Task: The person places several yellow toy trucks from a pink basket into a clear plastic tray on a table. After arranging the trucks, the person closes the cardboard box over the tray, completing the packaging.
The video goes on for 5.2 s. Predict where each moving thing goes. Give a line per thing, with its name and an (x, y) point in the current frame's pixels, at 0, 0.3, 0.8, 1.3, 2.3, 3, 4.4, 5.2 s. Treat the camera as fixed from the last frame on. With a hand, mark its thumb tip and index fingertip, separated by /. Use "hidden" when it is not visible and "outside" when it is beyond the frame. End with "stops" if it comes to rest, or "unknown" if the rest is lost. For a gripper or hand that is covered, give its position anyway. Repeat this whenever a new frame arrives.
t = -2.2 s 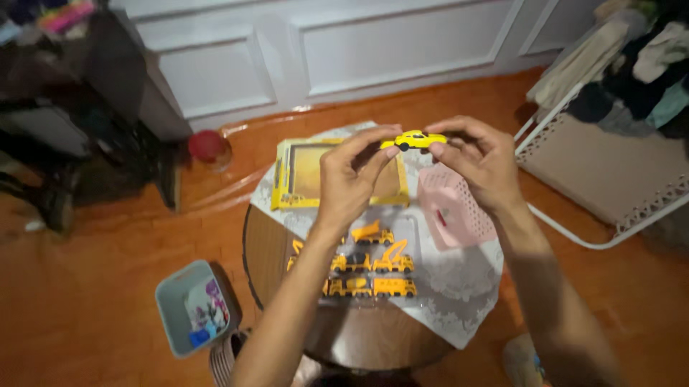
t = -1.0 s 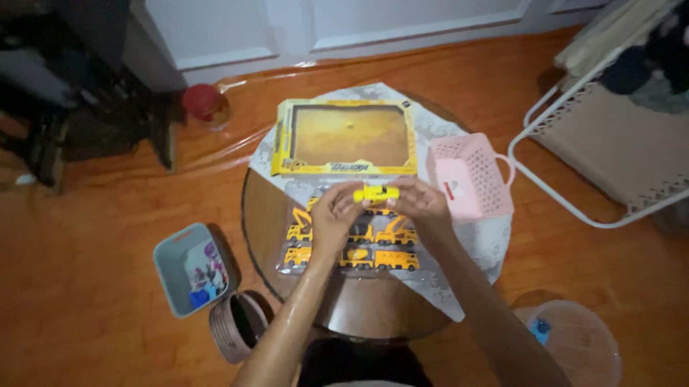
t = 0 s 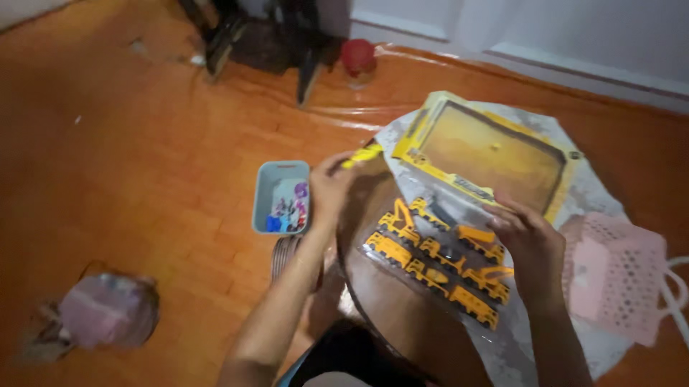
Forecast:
small yellow toy car: (363, 156) (284, 177) (291, 213) (294, 216) (300, 223) stops
pink perforated plastic basket: (614, 275) (614, 275) (614, 275) (614, 275) (614, 275) (614, 275) (684, 263) (316, 170)
left hand: (358, 168)/(354, 158) (277, 175)/(277, 177) (289, 206)/(283, 209) (295, 198)/(294, 196) (475, 262)/(479, 250) (406, 252)/(398, 216) (424, 231)/(411, 210) (301, 204)/(307, 197)
right hand: (494, 220)/(500, 199) (467, 240)/(467, 225) (480, 292)/(482, 283) (485, 304)/(485, 292) (557, 325)/(562, 319) (501, 311)/(530, 301) (608, 289)/(619, 274) (454, 224)/(467, 201)

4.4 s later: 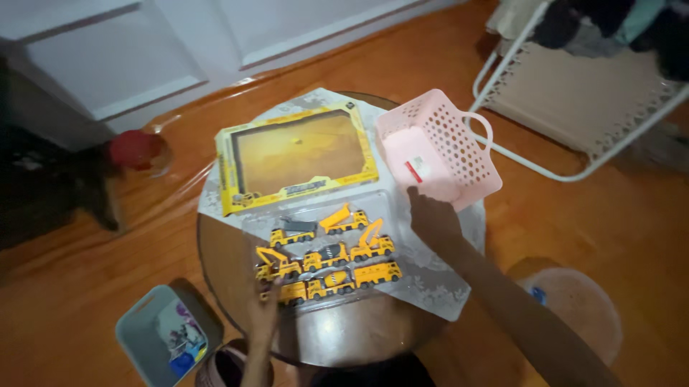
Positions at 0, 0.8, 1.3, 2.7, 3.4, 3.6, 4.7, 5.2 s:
pink perforated plastic basket: (437, 153) (129, 325) outside hidden hidden hidden hidden outside
clear plastic tray of yellow toy trucks: (325, 256) (325, 256) (325, 256) (325, 256) (325, 256) (325, 256) (319, 272) (280, 267)
yellow cardboard window box: (298, 157) (298, 157) (298, 157) (298, 157) (295, 161) (294, 161) (373, 129) (396, 186)
left hand: (278, 281)/(257, 272) (142, 371)/(149, 354) outside (250, 270)/(238, 263) (258, 219)/(233, 214) (256, 242)/(247, 245) (240, 267)/(253, 268) (201, 262)/(204, 265)
right hand: (416, 208)/(413, 193) (269, 271)/(257, 248) (341, 234)/(338, 215) (361, 176)/(377, 161) (358, 175)/(370, 178) (356, 172)/(372, 170) (462, 155)/(460, 154) (478, 199)/(473, 197)

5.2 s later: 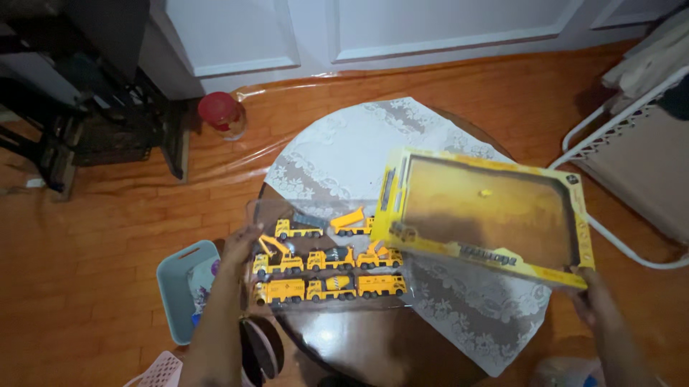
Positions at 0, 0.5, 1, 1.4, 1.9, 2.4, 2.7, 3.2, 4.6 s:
yellow cardboard window box: (483, 216) (473, 228) (474, 229) (474, 229) (479, 243) (496, 257) (507, 260) stops
left hand: (261, 226)/(261, 229) (253, 227)/(239, 230) (293, 212)/(283, 209) (363, 258)/(357, 226) (337, 264)/(323, 238) (340, 295)/(327, 278) (358, 297)/(362, 305) (353, 286)/(357, 284) (416, 317)/(414, 306)
right hand: (572, 260)/(564, 256) (550, 277)/(540, 279) (434, 216)/(444, 196) (384, 244)/(382, 226) (392, 264)/(386, 240) (406, 290)/(403, 255) (419, 290)/(418, 260) (445, 288)/(451, 263) (445, 285)/(450, 264)

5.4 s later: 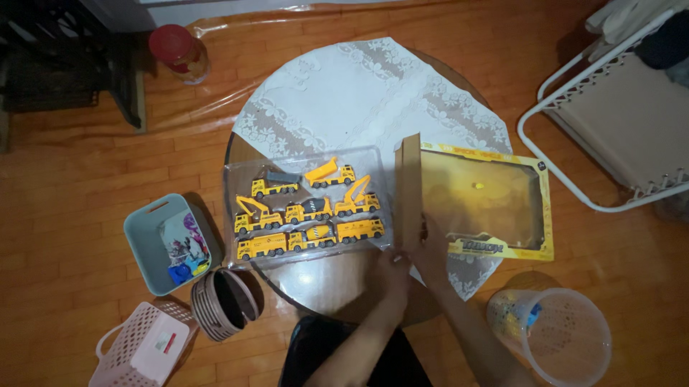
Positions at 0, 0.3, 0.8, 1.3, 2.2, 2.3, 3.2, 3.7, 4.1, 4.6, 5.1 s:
clear plastic tray of yellow toy trucks: (308, 209) (308, 209) (308, 209) (308, 209) (311, 211) (312, 207) (317, 211) (328, 207) (329, 210) (334, 209) (338, 208)
yellow cardboard window box: (479, 201) (479, 205) (478, 203) (482, 206) (476, 191) (477, 189) (470, 192) (465, 196) (471, 201) (470, 194) (473, 193)
left hand: (402, 257)/(400, 256) (392, 245)/(404, 250) (379, 149)/(391, 155) (391, 139)/(393, 147) (251, 236)/(235, 228) (247, 238)/(226, 232) (256, 246)/(248, 218) (265, 242)/(263, 218) (266, 244)/(260, 216) (269, 239)/(265, 214) (269, 216)/(272, 209)
right hand: (407, 235)/(419, 213) (410, 233)/(413, 223) (416, 237)/(419, 229) (414, 235)/(414, 227) (402, 221)/(406, 211) (405, 219)/(408, 210) (401, 225)/(409, 210) (403, 227)/(404, 209) (406, 231)/(409, 215) (406, 236)/(410, 216) (407, 230)/(410, 215)

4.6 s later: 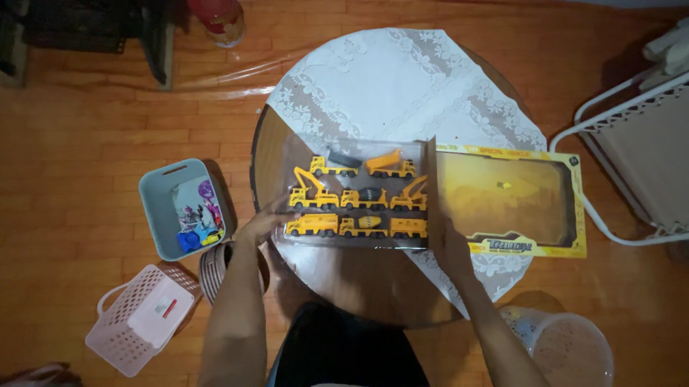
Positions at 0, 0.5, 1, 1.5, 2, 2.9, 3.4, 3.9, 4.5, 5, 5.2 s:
clear plastic tray of yellow toy trucks: (364, 196) (369, 195) (386, 194) (410, 191) (409, 189) (406, 179) (407, 192) (406, 187) (421, 189) (428, 196) (427, 196)
yellow cardboard window box: (507, 200) (513, 200) (501, 200) (494, 195) (500, 194) (489, 185) (492, 201) (491, 194) (482, 204) stops
left hand: (297, 217)/(294, 191) (300, 194)/(302, 187) (303, 185)/(314, 188) (333, 180)/(344, 184) (331, 177)/(339, 178) (337, 173)/(338, 170) (339, 188)/(331, 178) (329, 207)/(326, 192) (342, 197)/(339, 186) (352, 199)/(354, 198) (353, 201)/(352, 197)
right hand: (436, 233)/(443, 214) (441, 228)/(445, 213) (424, 234)/(429, 234) (411, 225)/(417, 203) (418, 216)/(420, 198) (411, 217)/(412, 196) (396, 212)/(417, 191) (404, 204)/(409, 194) (402, 208)/(405, 204) (391, 209)/(400, 197) (393, 209)/(402, 199)

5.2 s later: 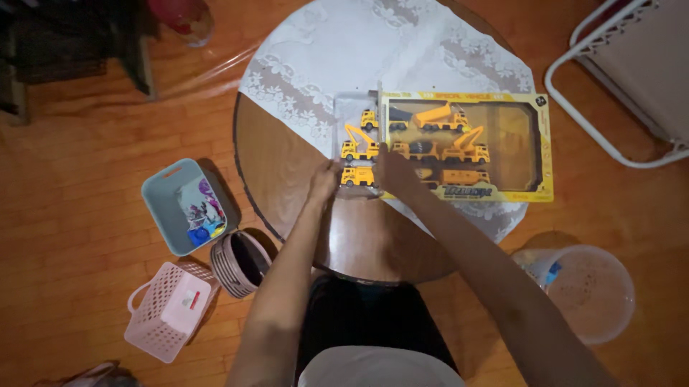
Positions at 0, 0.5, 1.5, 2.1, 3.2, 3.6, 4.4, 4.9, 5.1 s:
clear plastic tray of yellow toy trucks: (415, 148) (455, 151) (454, 152) (438, 154) (439, 151) (444, 155) (439, 150) (416, 150) (407, 164)
yellow cardboard window box: (466, 146) (465, 149) (453, 149) (429, 151) (440, 148) (445, 152) (441, 149) (417, 150) (408, 165)
left hand: (339, 165)/(339, 162) (366, 164)/(374, 172) (344, 161)/(367, 160) (333, 171)/(324, 155) (363, 182)/(344, 180) (363, 182)/(342, 180) (358, 184)/(355, 170) (320, 192)/(318, 172) (316, 202)/(310, 185)
right hand: (378, 165)/(387, 153) (369, 164)/(379, 153) (344, 162)/(354, 161) (493, 134)/(499, 145) (450, 148)/(468, 128) (449, 166)/(467, 148) (445, 165)/(463, 140) (448, 173)/(475, 140) (435, 169)/(460, 135)

